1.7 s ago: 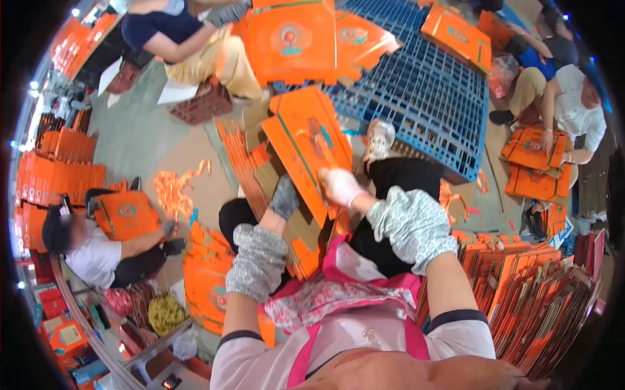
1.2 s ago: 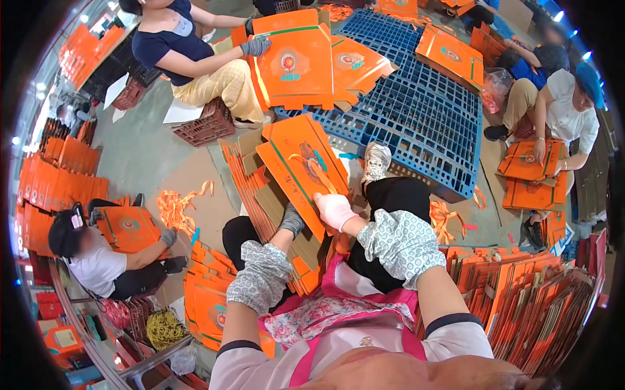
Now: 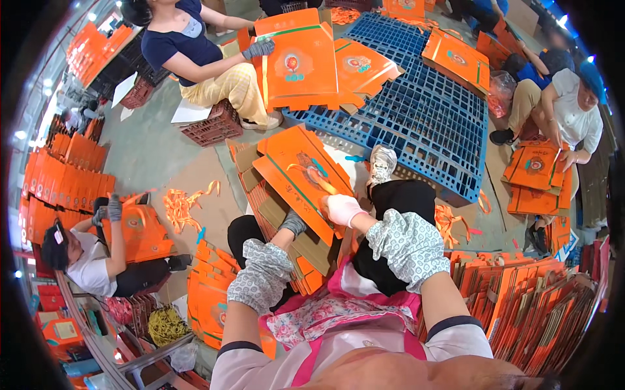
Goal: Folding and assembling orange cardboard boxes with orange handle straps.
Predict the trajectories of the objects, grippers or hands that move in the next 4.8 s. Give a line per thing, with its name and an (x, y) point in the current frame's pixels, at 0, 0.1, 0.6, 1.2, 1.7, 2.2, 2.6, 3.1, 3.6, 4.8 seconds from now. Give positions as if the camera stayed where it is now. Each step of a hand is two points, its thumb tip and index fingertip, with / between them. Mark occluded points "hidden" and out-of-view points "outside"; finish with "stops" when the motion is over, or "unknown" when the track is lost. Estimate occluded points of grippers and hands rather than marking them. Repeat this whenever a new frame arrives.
orange cardboard gift box: (304, 177) (313, 177) (309, 178) (309, 179) (306, 179) (309, 170) (325, 75) (315, 148) (299, 165) (349, 174)
orange ribbon handle strap: (317, 179) (325, 180) (324, 179) (326, 180) (326, 180) (327, 169) (333, 114) hidden hidden hidden
orange ribbon handle strap: (345, 246) (352, 245) (351, 246) (353, 241) (371, 226) (374, 215) (397, 206) (401, 201) (397, 189) (373, 157)
left hand: (315, 206)/(317, 203) (323, 203)/(324, 199) (319, 205)/(319, 201) (310, 196)/(318, 194) (283, 182)/(288, 176) (296, 179)/(295, 170) (255, 130)/(251, 117) (283, 164)/(297, 154) (283, 204)/(288, 184) (333, 219)/(327, 207)
right hand: (329, 210)/(328, 209) (337, 211)/(336, 209) (333, 210)/(335, 210) (340, 205)/(342, 205) (347, 182)/(351, 186) (375, 156)/(370, 155) (431, 146)/(419, 152) (437, 153)/(431, 148) (408, 155)/(402, 148) (367, 106)/(361, 109)

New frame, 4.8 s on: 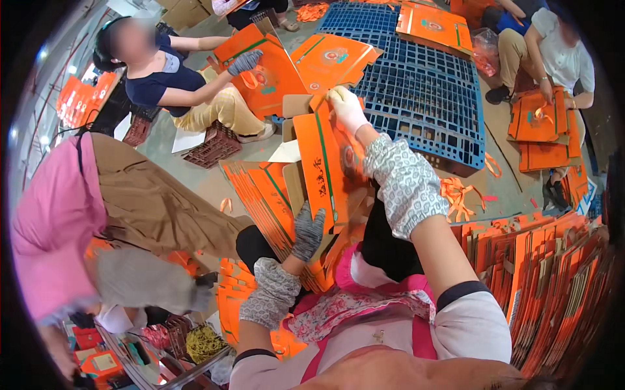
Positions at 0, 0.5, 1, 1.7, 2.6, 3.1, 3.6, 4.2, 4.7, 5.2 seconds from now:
orange ribbon handle strap: (352, 141) (354, 155) (353, 173) (349, 180) (333, 153) (346, 143) (384, 117) (377, 128) (379, 121) (350, 134)
left hand: (324, 212)/(317, 201) (305, 158)/(318, 156) (303, 157)/(315, 156) (303, 154)/(315, 153) (308, 154)/(315, 154) (304, 149)/(312, 149) (313, 171)/(319, 167) (318, 180)/(324, 179) (327, 177)/(333, 174) (315, 180)/(321, 175)
right hand: (332, 93)/(328, 98) (328, 113)/(329, 116) (330, 145)/(330, 147) (329, 151)/(330, 150) (337, 152)/(340, 152) (372, 134)/(365, 132) (466, 95)/(454, 81) (464, 98)/(454, 92) (472, 95)/(461, 89) (414, 82)/(407, 76)

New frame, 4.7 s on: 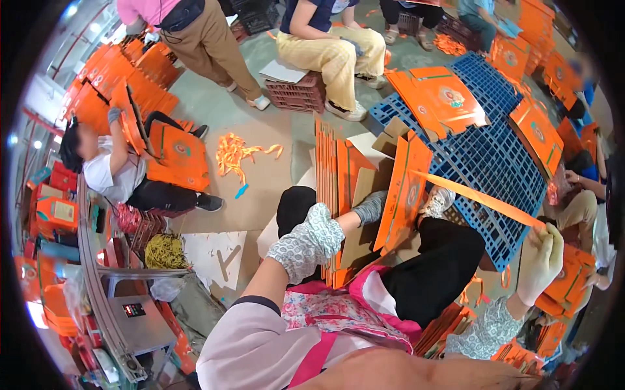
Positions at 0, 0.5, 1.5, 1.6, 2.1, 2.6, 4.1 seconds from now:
orange cardboard gift box: (403, 193) (401, 190) (396, 190) (397, 189) (397, 192) (398, 187) (318, 169)
orange ribbon handle strap: (480, 198) (465, 198) (407, 192) (406, 191) (406, 196) (405, 192) (316, 169)
left hand: (396, 201)/(403, 201) (386, 195)/(393, 196) (383, 201)/(387, 205) (384, 201)/(389, 205) (381, 207)/(385, 209) (387, 217)/(391, 215) (266, 195)/(266, 182)
right hand: (551, 237)/(547, 226) (533, 203)/(533, 195) (395, 223)/(394, 222) (396, 221)/(395, 220) (395, 223)/(398, 224) (391, 222)/(396, 218) (366, 203)/(362, 192)

